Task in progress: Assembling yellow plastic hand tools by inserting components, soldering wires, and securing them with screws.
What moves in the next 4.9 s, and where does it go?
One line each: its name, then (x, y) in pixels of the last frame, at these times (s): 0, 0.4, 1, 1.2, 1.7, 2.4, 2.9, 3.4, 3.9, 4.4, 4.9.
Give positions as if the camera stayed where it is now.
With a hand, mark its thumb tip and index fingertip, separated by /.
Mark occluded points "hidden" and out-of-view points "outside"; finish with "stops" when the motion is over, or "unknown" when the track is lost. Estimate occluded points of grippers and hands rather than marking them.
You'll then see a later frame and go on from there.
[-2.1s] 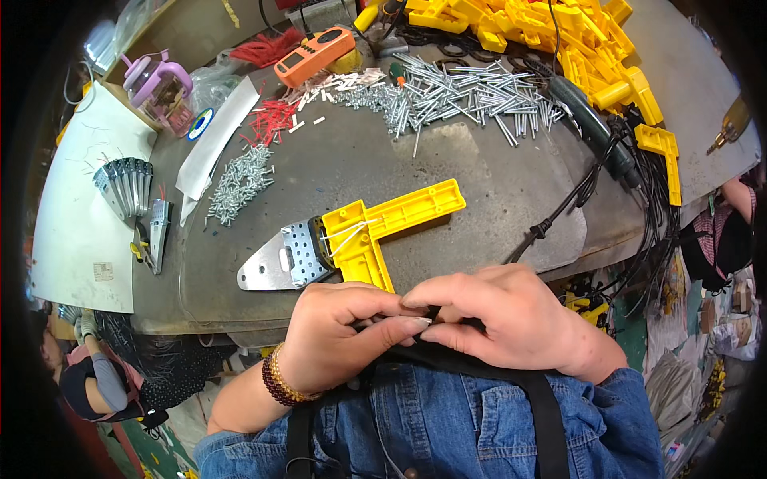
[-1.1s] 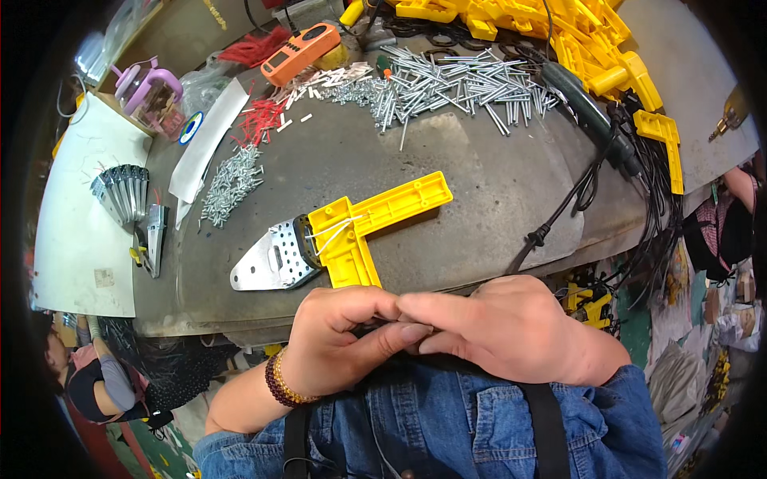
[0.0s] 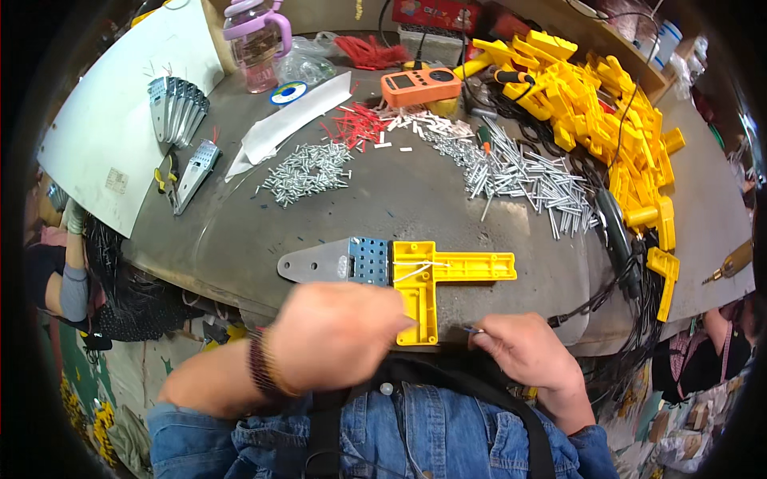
yellow tool housing with metal heating plate: (412, 269) (412, 269) (412, 269) (412, 269) (412, 269) (412, 269) (412, 269) (412, 269) (412, 269) (430, 278) (434, 286)
black power cord: (582, 309) (582, 300) (600, 285) (594, 285) (587, 297) (569, 290) (564, 285) (559, 286) (554, 283) (556, 288) (563, 289)
red indicator light with thin wires: hidden hidden (453, 210) (495, 247) (486, 247) (448, 313) hidden hidden hidden hidden hidden
left hand: (401, 330)/(385, 327) (311, 129)/(312, 125) (438, 230)/(435, 230) (478, 278)/(469, 272) (406, 294)/(405, 278) (420, 307)/(422, 306) (426, 305)/(421, 300) (425, 310)/(424, 304) (424, 308)/(430, 305) (428, 318)/(433, 309) (425, 331)/(433, 322)
right hand: (469, 344)/(476, 338) (482, 318)/(474, 325) (489, 311)/(486, 298) (472, 305)/(472, 291) (478, 302)/(477, 304) (451, 325)/(450, 312) (467, 327)/(474, 311) (455, 313)/(450, 302) (460, 306)/(462, 305) (466, 321)/(469, 315) (463, 329)/(466, 321)

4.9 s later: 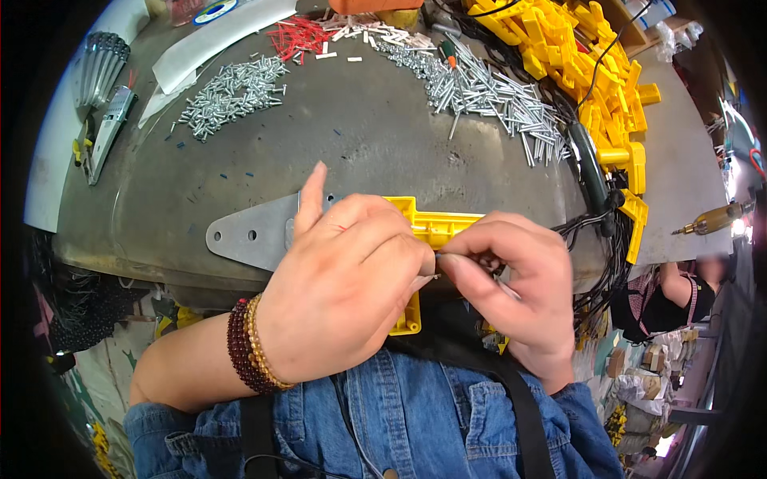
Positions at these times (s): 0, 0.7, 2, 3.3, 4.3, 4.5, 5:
yellow tool housing with metal heating plate: (405, 222) (401, 221) (394, 244) (404, 254) (337, 215) stops
black power cord: (572, 225) (569, 225) (579, 228) (567, 228) (586, 220) (574, 225) (566, 243)
left hand: (398, 281)/(410, 270) (390, 265)/(403, 265) (387, 216)/(401, 189) (407, 237)/(465, 189) (401, 240)/(411, 232) (383, 238)/(391, 229) (358, 215)/(363, 211)
right hand: (446, 276)/(451, 265) (434, 283)/(440, 281) (471, 265)/(463, 240) (435, 226)/(429, 228) (452, 236)/(452, 226) (437, 241)/(430, 224) (409, 221)/(423, 219)

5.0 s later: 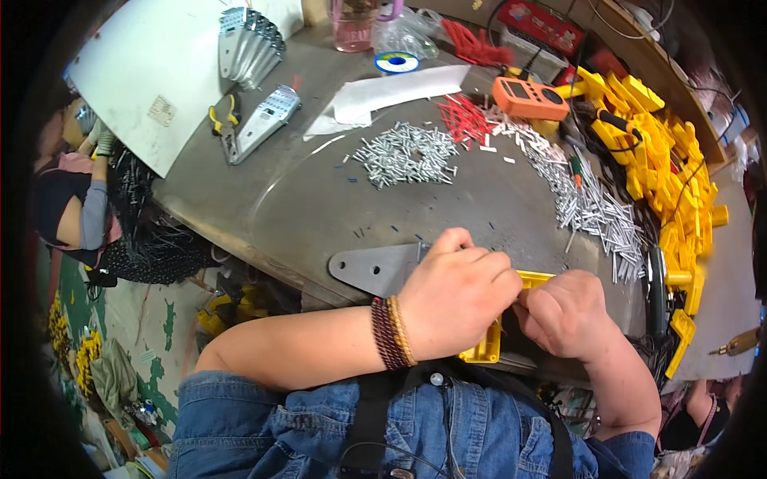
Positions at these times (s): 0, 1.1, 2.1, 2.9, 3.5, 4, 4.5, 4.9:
black power cord: (623, 347) (642, 330) stops
black and yellow soldering iron: (609, 119) (599, 233) (574, 234) (593, 238) (580, 248) (590, 249) (633, 245) (618, 111)
strand of solder wire: (282, 176) (414, 207) (445, 208) (452, 208) (453, 207) (383, 193) (317, 184) (317, 184)
left hand: (498, 296)/(503, 294) (463, 285)/(478, 283) (489, 288)/(520, 271) (486, 295)/(523, 279) (491, 304)/(522, 289) (436, 262)/(470, 236) (450, 292)/(478, 288) (473, 309)/(484, 298)
right hand: (525, 307)/(538, 310) (643, 187)/(625, 185) (614, 193)/(598, 190) (639, 201)/(619, 192) (627, 204)/(608, 193) (642, 204)/(623, 196) (677, 217)/(668, 202) (625, 118)/(632, 110)

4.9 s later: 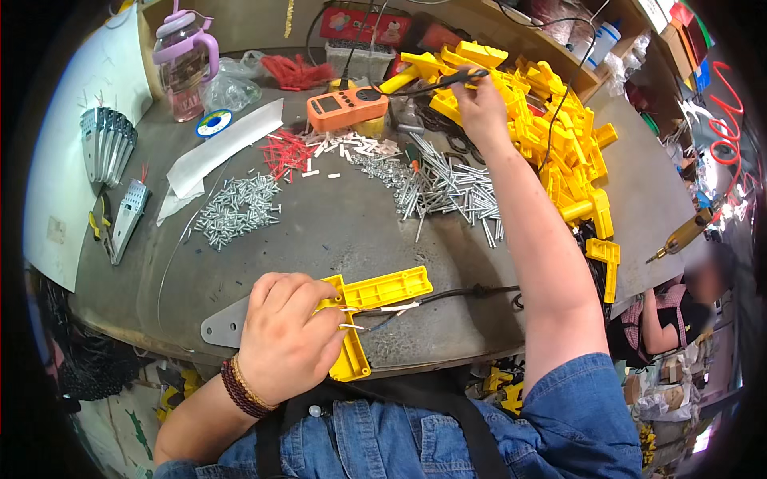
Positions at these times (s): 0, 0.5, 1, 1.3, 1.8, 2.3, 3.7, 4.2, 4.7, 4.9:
yellow tool housing with metal heating plate: (340, 314) (340, 314) (340, 314) (340, 314) (341, 322) (346, 331) stops
black power cord: (509, 291) (529, 286) (501, 299) (498, 300) (499, 294) (486, 287) (486, 287) (486, 287) (486, 287) (507, 294)
green and orange screwdriver: (413, 158) (413, 158) (413, 158) (413, 158) (413, 158) (413, 158) (413, 320) (449, 268) (466, 243) (470, 236)
left hand: (333, 333)/(334, 320) (334, 332)/(326, 321) (331, 336)/(322, 332) (333, 337)/(324, 332) (336, 327)/(331, 316) (332, 324)/(335, 314) (339, 326)/(354, 293) (414, 285)/(433, 237) (329, 364)/(318, 279) (357, 366)/(354, 277)
right hand: (457, 86)/(464, 74) (424, 321)/(429, 301) (385, 325)/(385, 310) (383, 324)/(384, 309) (390, 316)/(395, 310) (415, 177)/(429, 178) (448, 305)/(417, 347) (350, 276)/(342, 317) (485, 280)/(479, 235) (503, 300)/(507, 277)

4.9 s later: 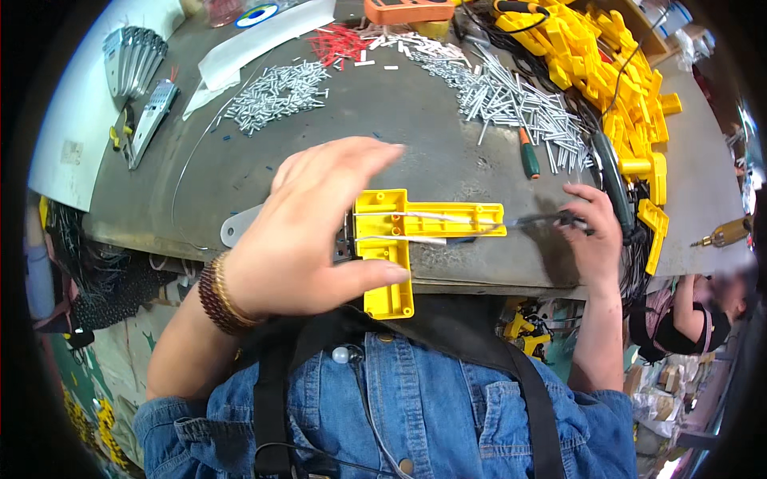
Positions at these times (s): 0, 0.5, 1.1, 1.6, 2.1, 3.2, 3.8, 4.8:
yellow tool housing with metal heating plate: (381, 228) (376, 218) (378, 221) (370, 220) (358, 228) (377, 219) (347, 219) (346, 209)
yellow plastic housing cover: hidden hidden hidden (667, 103) (651, 99) (600, 213) (399, 228) (389, 227)
left hand: (390, 274)/(402, 159) (400, 306)/(397, 278) (371, 253)/(387, 245) (354, 238)/(363, 208) (356, 255)/(366, 218) (376, 242)/(378, 216) (348, 268)/(377, 149) (374, 211)/(372, 159)
right hand: (555, 230)/(563, 204) (508, 222)/(515, 206) (626, 218)/(637, 208) (655, 171)/(668, 168) (649, 127)/(654, 129) (552, 216)/(533, 171) (446, 236)/(438, 180) (433, 227)/(432, 185)

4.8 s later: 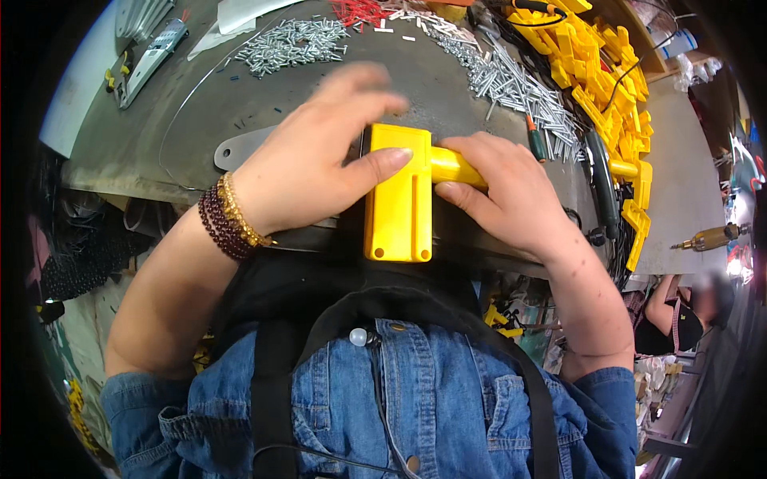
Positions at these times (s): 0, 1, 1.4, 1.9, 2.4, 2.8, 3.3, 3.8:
yellow tool housing with metal heating plate: (360, 162) (371, 146) (370, 142) (372, 143) (367, 149) stops
yellow plastic housing cover: (407, 182) (398, 159) (396, 152) (410, 154) (398, 168) stops
small bunch of silver screws: hidden hidden hidden hidden (509, 78) (460, 105) (460, 138) hidden
white sheet of green stickers: (252, 8) (252, 8) (252, 8) (252, 8) (252, 8) (252, 8) (252, 8) outside
left hand: (401, 158)/(401, 110) (360, 230)/(424, 160) (368, 224)/(431, 156) (404, 201)/(412, 153) (515, 90)/(503, 75) (452, 112)/(446, 98) (455, 136)/(456, 130) (233, 7)/outside
right hand: (448, 190)/(451, 149) (440, 112)/(451, 119) (441, 103)/(452, 128) (521, 114)/(520, 108) (507, 107)/(504, 100) (484, 230)/(492, 222) (446, 175)/(444, 164) (450, 193)/(455, 171)

